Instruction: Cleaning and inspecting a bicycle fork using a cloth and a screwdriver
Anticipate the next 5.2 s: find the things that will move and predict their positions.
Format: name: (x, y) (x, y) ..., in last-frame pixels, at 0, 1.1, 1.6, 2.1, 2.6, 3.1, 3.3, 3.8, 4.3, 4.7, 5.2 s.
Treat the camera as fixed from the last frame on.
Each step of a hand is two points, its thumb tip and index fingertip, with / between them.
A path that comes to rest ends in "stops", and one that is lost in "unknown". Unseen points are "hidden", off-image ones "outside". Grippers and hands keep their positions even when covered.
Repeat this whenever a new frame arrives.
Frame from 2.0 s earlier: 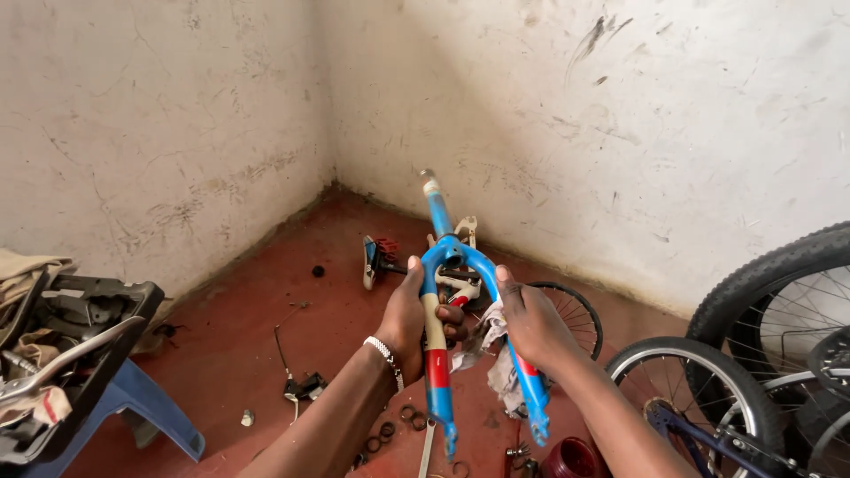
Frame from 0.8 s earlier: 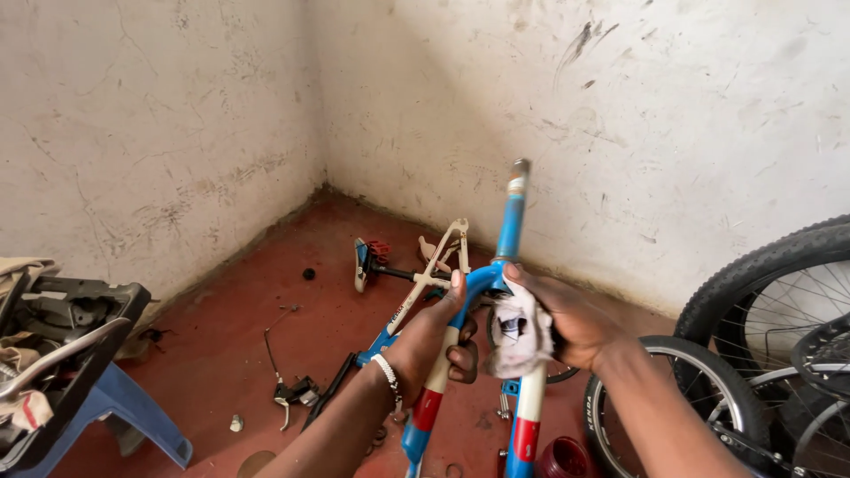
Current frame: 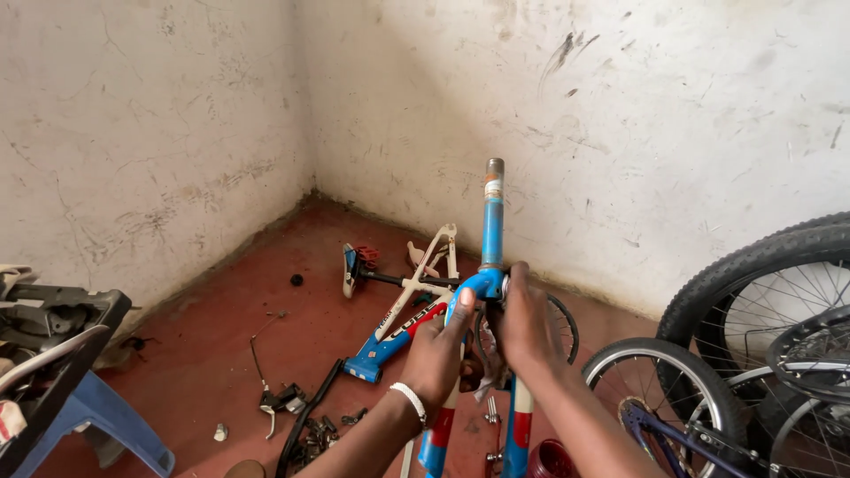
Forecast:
blue bicycle fork: (487, 283) (497, 286) (499, 292) (484, 299) (476, 298) (460, 307) (463, 306) (469, 305) (467, 299) (460, 297) (462, 309)
stained white cloth: (487, 339) (494, 319) (493, 309) (494, 336) (498, 329) (477, 317) (480, 317) (488, 328) (496, 326) (499, 295) (469, 296)
left hand: (470, 289)/(459, 347) (468, 293)/(456, 353) (492, 314)/(496, 349) (448, 294)/(414, 337) (462, 310)/(414, 339) (475, 338)/(452, 342) (477, 335)/(459, 331) (473, 336)/(455, 330) (483, 321)/(455, 332) (467, 321)/(450, 333) (451, 348)/(441, 352)
right hand: (516, 300)/(510, 292) (477, 273)/(486, 288) (485, 264)/(483, 277) (510, 289)/(497, 287) (510, 291)/(498, 287) (483, 297)/(478, 282) (481, 294)/(480, 291) (487, 290)/(493, 298) (498, 284)/(500, 288) (501, 290)/(499, 272) (474, 285)/(470, 285)

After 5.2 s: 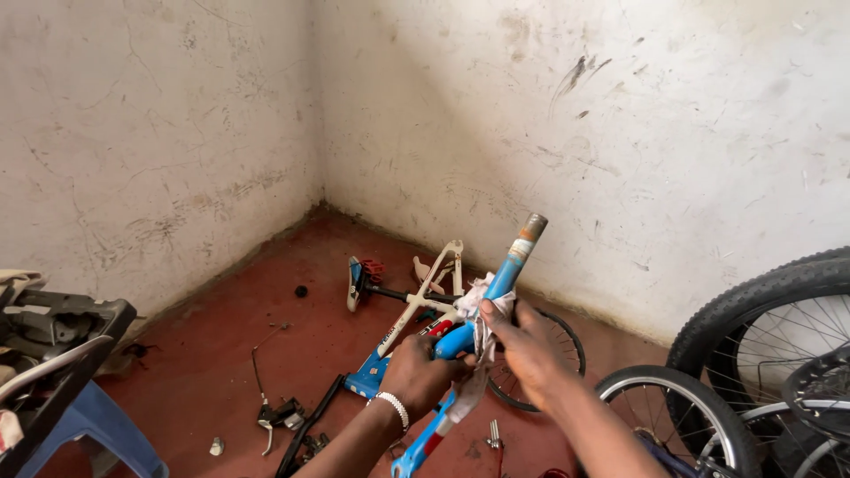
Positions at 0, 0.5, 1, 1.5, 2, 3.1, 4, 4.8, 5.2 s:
blue bicycle fork: (471, 332) (495, 384) (502, 380) (499, 392) (477, 378) (496, 400) (474, 384) (480, 391) (480, 321)
stained white cloth: (478, 319) (526, 332) (547, 317) (564, 288) (496, 333) (553, 327) (527, 327) (520, 333) (493, 303)
left hand: (459, 372)/(448, 376) (502, 412)/(469, 422) (503, 406)/(475, 413) (507, 423)/(484, 430) (489, 407)/(464, 423) (482, 430)/(476, 421) (470, 416)/(463, 414) (484, 421)/(471, 422) (471, 360)/(474, 374)
right hand: (484, 308)/(479, 307) (551, 268)/(547, 286) (546, 241)/(551, 287) (545, 253)/(577, 258) (490, 303)/(506, 308) (578, 255)/(565, 282) (538, 262)/(525, 256) (534, 263)/(510, 261) (460, 300)/(480, 309)

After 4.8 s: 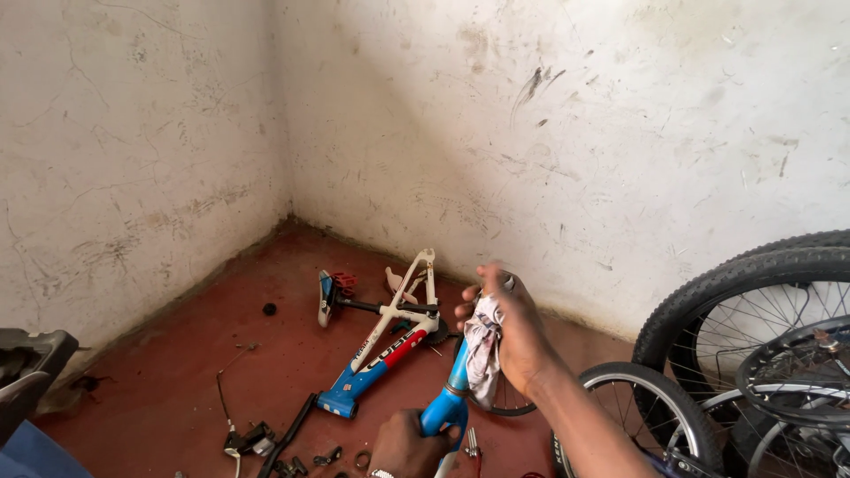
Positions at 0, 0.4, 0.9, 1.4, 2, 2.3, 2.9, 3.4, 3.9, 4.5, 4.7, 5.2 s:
blue bicycle fork: (450, 402) (444, 333) (434, 339) (435, 346) (447, 338) (438, 335) (425, 327) (431, 344) (419, 364) (407, 365) (420, 385) (431, 471)
stained white cloth: (483, 343) (456, 314) (465, 336) (468, 362) (473, 336) (469, 327) (455, 351) (457, 365) (443, 349) (429, 348) (437, 370) (451, 460)
left hand: (455, 434)/(442, 435) (436, 374)/(440, 388) (439, 368)/(431, 373) (436, 371)/(424, 377) (440, 362)/(437, 358) (423, 367)/(429, 345) (429, 360)/(424, 349) (453, 348)/(440, 372) (409, 311)/(447, 345) (401, 318)/(425, 331) (425, 357)/(438, 380) (424, 448)/(432, 474)
right hand: (493, 273)/(473, 270) (423, 313)/(443, 320) (444, 290)/(444, 337) (442, 323)/(441, 332) (443, 306)/(458, 320) (448, 292)/(461, 330) (446, 311)/(453, 298) (434, 318)/(457, 308) (410, 312)/(435, 313) (373, 357)/(411, 341) (408, 386)/(432, 361) (443, 465)/(445, 466)

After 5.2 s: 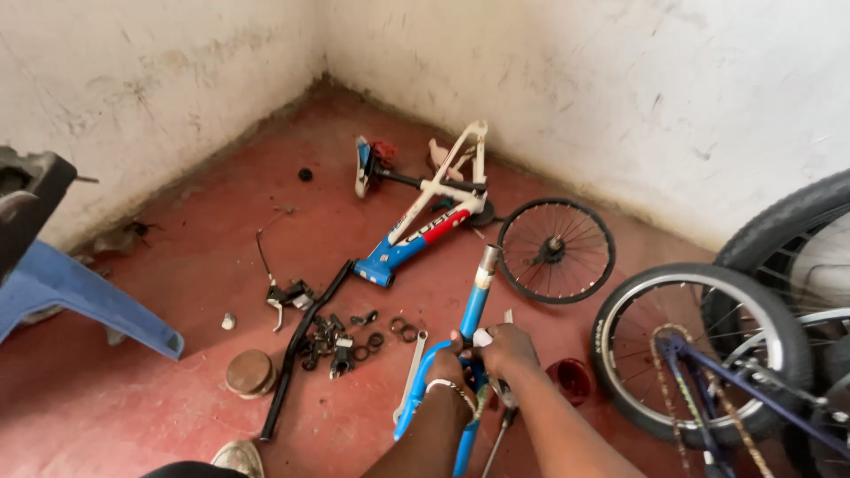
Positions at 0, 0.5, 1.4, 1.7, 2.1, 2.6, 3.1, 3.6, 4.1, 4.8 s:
blue bicycle fork: (465, 351) (457, 366) hidden hidden hidden (84, 387) stops
stained white cloth: (486, 343) (474, 365) (405, 244) (209, 194) outside outside outside (107, 241) (442, 289) (455, 423)
small red-handled screwdriver: hidden hidden hidden hidden hidden hidden outside (82, 168) (455, 273) (501, 413)
left hand: (458, 328)/(465, 354) (460, 366)/(471, 378) (412, 244)/(400, 245) (219, 189)/(226, 175) outside outside outside (74, 185)/(110, 208) (454, 287)/(450, 289) (467, 412)/(446, 411)
right hand: (477, 347)/(479, 348) (468, 370)/(470, 365) (448, 241)/(461, 255) (229, 187)/(246, 188) outside outside outside/(13, 248) (111, 163)/(114, 160) (456, 265)/(465, 268) (475, 418)/(478, 432)

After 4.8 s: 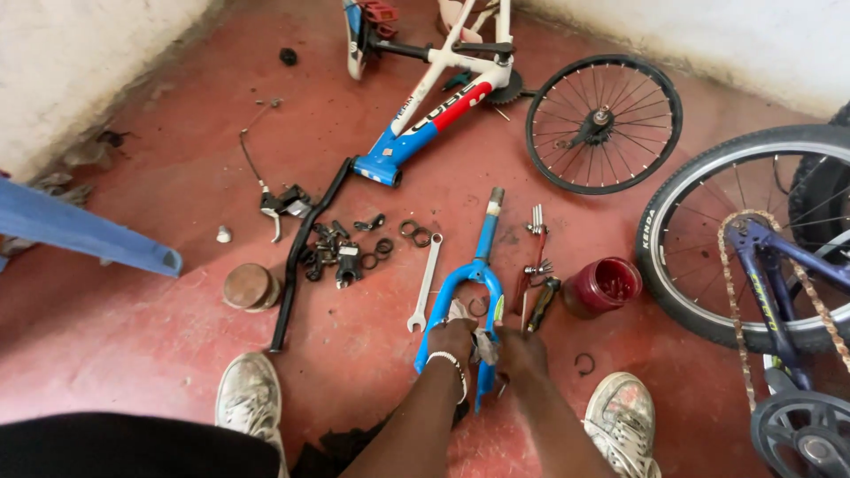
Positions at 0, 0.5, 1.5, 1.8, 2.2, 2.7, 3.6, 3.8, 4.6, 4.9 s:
blue bicycle fork: (478, 272) (475, 271) outside outside outside outside outside outside outside outside
stained white cloth: (473, 332) (479, 330) outside outside outside outside (416, 47) (429, 53) (422, 81) (420, 81)
small red-handled screwdriver: (523, 323) (510, 314) (605, 94) outside outside hidden hidden outside outside outside
left hand: (486, 321)/(464, 319) (476, 352)/(477, 306) outside unknown
right hand: (494, 329)/(497, 342) (480, 317)/(491, 337) outside outside outside unknown

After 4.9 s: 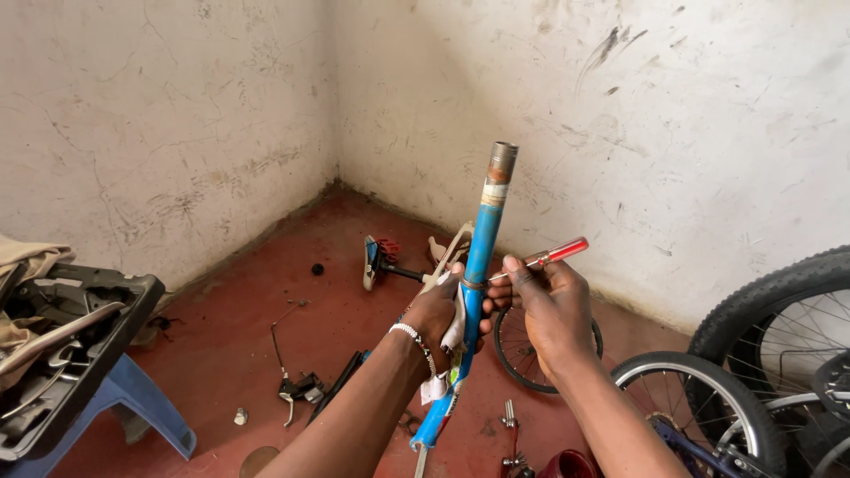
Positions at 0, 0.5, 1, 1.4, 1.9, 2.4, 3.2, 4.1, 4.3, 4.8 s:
stained white cloth: (450, 332) (456, 333) (464, 333) (466, 333) (465, 336) (460, 329) (482, 330) (473, 328) (473, 329) (468, 340)
left hand: (459, 266)/(489, 293) (463, 263)/(493, 291) (467, 264)/(496, 287) (470, 263)/(480, 292) (464, 262)/(482, 289) (447, 268)/(477, 289) (468, 272)/(477, 292) (464, 270)/(481, 287) (458, 270)/(489, 280) (474, 278)/(497, 287)
right hand: (503, 260)/(501, 271) (501, 261)/(501, 271) (510, 261)/(537, 258) (501, 262)/(524, 265) (492, 263)/(511, 266) (490, 264)/(508, 269) (498, 268)/(512, 275) (511, 268)/(521, 274) (512, 262)/(517, 266) (523, 254)/(524, 264)

